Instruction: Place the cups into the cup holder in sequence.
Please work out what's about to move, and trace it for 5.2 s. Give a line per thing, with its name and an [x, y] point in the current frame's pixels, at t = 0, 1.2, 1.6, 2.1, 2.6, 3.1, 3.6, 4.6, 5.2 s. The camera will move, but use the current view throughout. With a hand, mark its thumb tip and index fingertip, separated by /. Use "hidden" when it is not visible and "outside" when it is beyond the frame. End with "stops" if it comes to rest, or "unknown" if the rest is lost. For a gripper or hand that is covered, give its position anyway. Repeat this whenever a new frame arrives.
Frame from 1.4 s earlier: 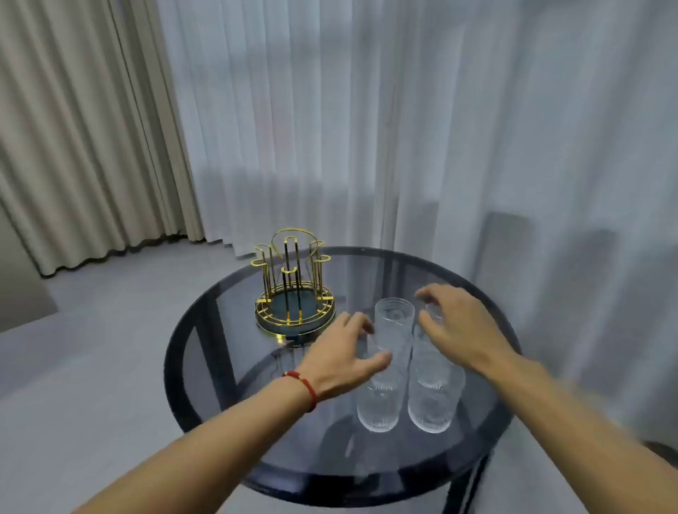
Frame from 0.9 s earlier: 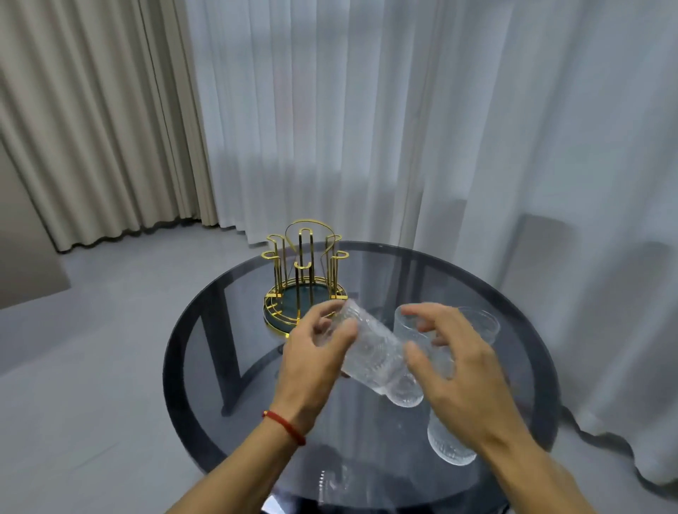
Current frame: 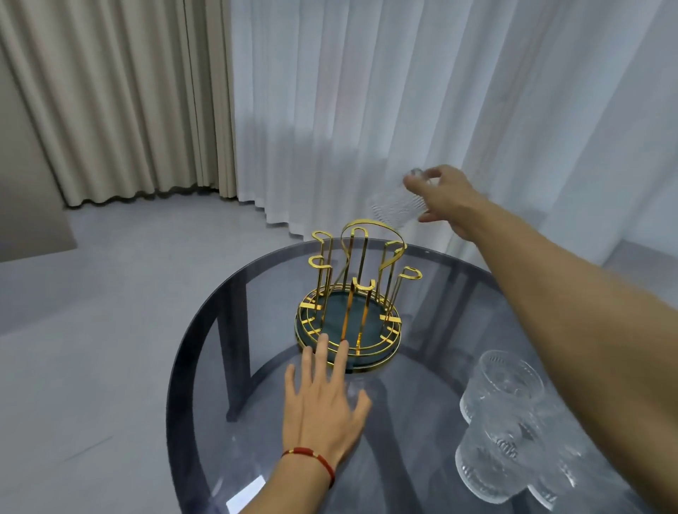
ribbed clear glass cup: [400, 201] [361, 252] stops
ribbed clear glass cup: [498, 454] [498, 454] [501, 450] [490, 444] [469, 411] [463, 377] [369, 181] [318, 254] [322, 255]
left hand: [365, 382]/[343, 335] [363, 381]/[338, 331] [515, 483]/[508, 401] [541, 471]/[492, 379] [453, 384]/[469, 387] [381, 358]/[386, 365] [375, 388]/[357, 339] [369, 390]/[355, 341] [385, 405]/[371, 353]
right hand: [404, 177]/[423, 176] [446, 270]/[431, 259] [566, 456]/[558, 429] outside/[554, 447] [532, 459]/[525, 377] [486, 361]/[485, 343] [368, 168]/[396, 147] [314, 254]/[314, 214] [524, 432]/[511, 402]

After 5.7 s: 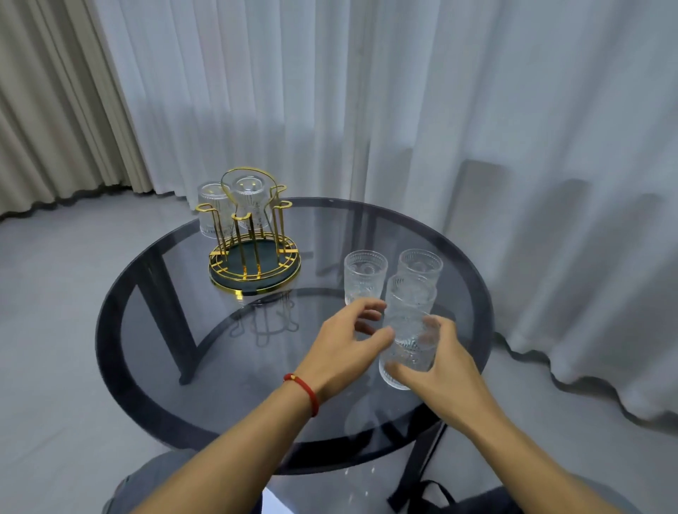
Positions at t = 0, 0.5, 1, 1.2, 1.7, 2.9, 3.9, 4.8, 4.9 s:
ribbed clear glass cup: [409, 350] [369, 321] [311, 244] [328, 194] [291, 166] [280, 207] stops
ribbed clear glass cup: [409, 298] [409, 298] [409, 298] [409, 298] [409, 298] [409, 298] [408, 309] [297, 290] [301, 275]
left hand: [392, 331]/[390, 307] [365, 311]/[355, 287] [272, 277]/[269, 270] [277, 301]/[261, 270] [278, 302]/[260, 269] [276, 302]/[261, 269] [361, 311]/[360, 289] [268, 269]/[277, 271] [253, 273]/[258, 271]
right hand: [386, 363]/[423, 316] [355, 344]/[376, 285] [323, 230]/[336, 212] [337, 177]/[352, 160] [293, 155]/[307, 138] [298, 202]/[293, 177] [393, 326]/[417, 295] [310, 276]/[309, 265] [302, 267]/[309, 241]

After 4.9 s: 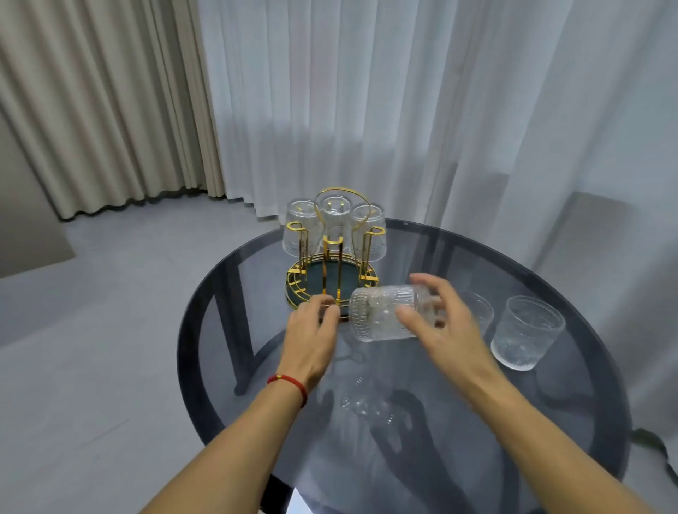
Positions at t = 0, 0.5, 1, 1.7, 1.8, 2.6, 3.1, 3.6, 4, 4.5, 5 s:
ribbed clear glass cup: [392, 313] [300, 204] [293, 246] stops
ribbed clear glass cup: [472, 318] [472, 318] [472, 318] [472, 318] [472, 318] [410, 331] [401, 319] [390, 217] [362, 241] [362, 253] [367, 256]
left hand: [334, 302]/[338, 299] [337, 333]/[326, 295] [335, 332]/[325, 297] [342, 335]/[326, 294] [349, 335]/[335, 296] [438, 352]/[413, 300] [383, 304]/[374, 291] [358, 338]/[340, 298] [357, 337]/[338, 303] [358, 338]/[339, 307] [373, 337]/[363, 296]
right hand: [398, 305]/[407, 276] [287, 190]/[302, 155] [279, 227]/[302, 206] [378, 276]/[383, 261] [417, 309]/[434, 286] [408, 366]/[408, 288] [421, 302]/[420, 286] [387, 201]/[414, 178] [350, 226]/[375, 200] [346, 244]/[375, 213] [425, 324]/[431, 291]

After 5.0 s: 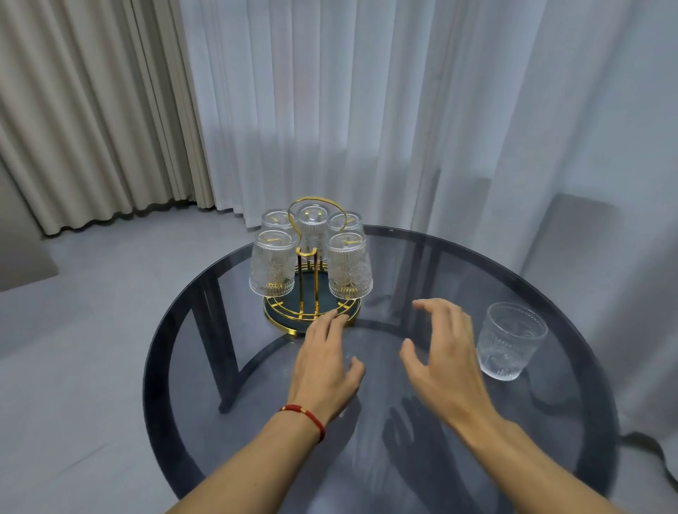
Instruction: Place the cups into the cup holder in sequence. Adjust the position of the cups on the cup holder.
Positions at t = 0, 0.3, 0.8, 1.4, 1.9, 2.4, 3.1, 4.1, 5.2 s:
ribbed clear glass cup: [510, 340] [511, 339] [437, 340] [370, 301] [305, 234] [311, 248] [308, 278] stops
left hand: [357, 354]/[346, 310] [381, 351]/[366, 300] [426, 348]/[394, 313] [325, 313]/[329, 299] [335, 355]/[320, 313] [336, 354]/[319, 313] [338, 349]/[324, 311] stops
right hand: [409, 340]/[416, 305] [486, 330]/[564, 324] [414, 372]/[438, 309] [377, 290]/[389, 260] [287, 214]/[314, 185] [295, 226]/[310, 202] [298, 256]/[311, 234] [346, 253]/[354, 232] [369, 212]/[367, 204]

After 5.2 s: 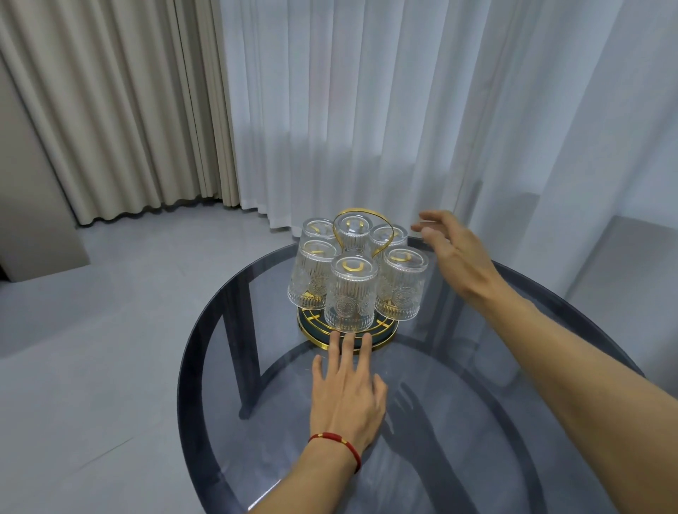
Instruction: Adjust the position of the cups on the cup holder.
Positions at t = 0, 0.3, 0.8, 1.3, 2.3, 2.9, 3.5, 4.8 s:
ribbed clear glass cup: [402, 283] [402, 283] [402, 283] [402, 283] [399, 280] [382, 274] stops
right hand: [422, 228]/[416, 218] [401, 200]/[387, 217] [403, 206]/[386, 230] [401, 212]/[386, 232] [387, 274]/[404, 237] [371, 184]/[365, 217] [348, 179]/[351, 226] [311, 172]/[314, 221]

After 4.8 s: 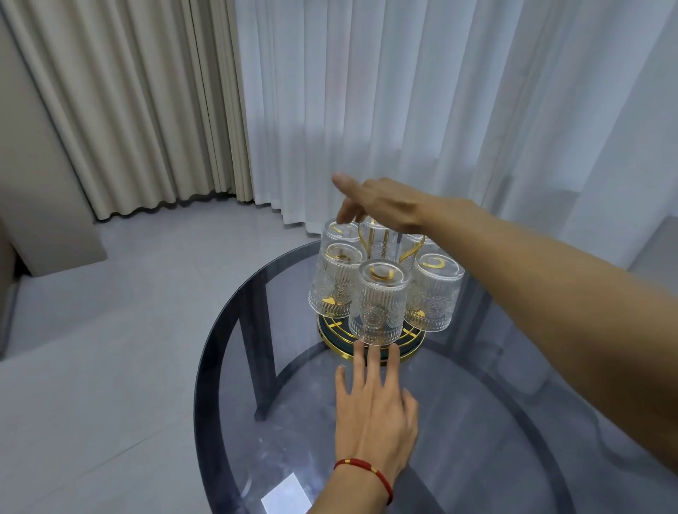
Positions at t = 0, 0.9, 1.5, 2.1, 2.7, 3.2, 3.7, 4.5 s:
right hand: [337, 171]/[337, 223] [316, 177]/[328, 227] [325, 184]/[329, 201] [328, 268]/[353, 249] [310, 269]/[345, 251] [367, 276]/[376, 245] [367, 301]/[375, 263] [379, 310]/[381, 258]

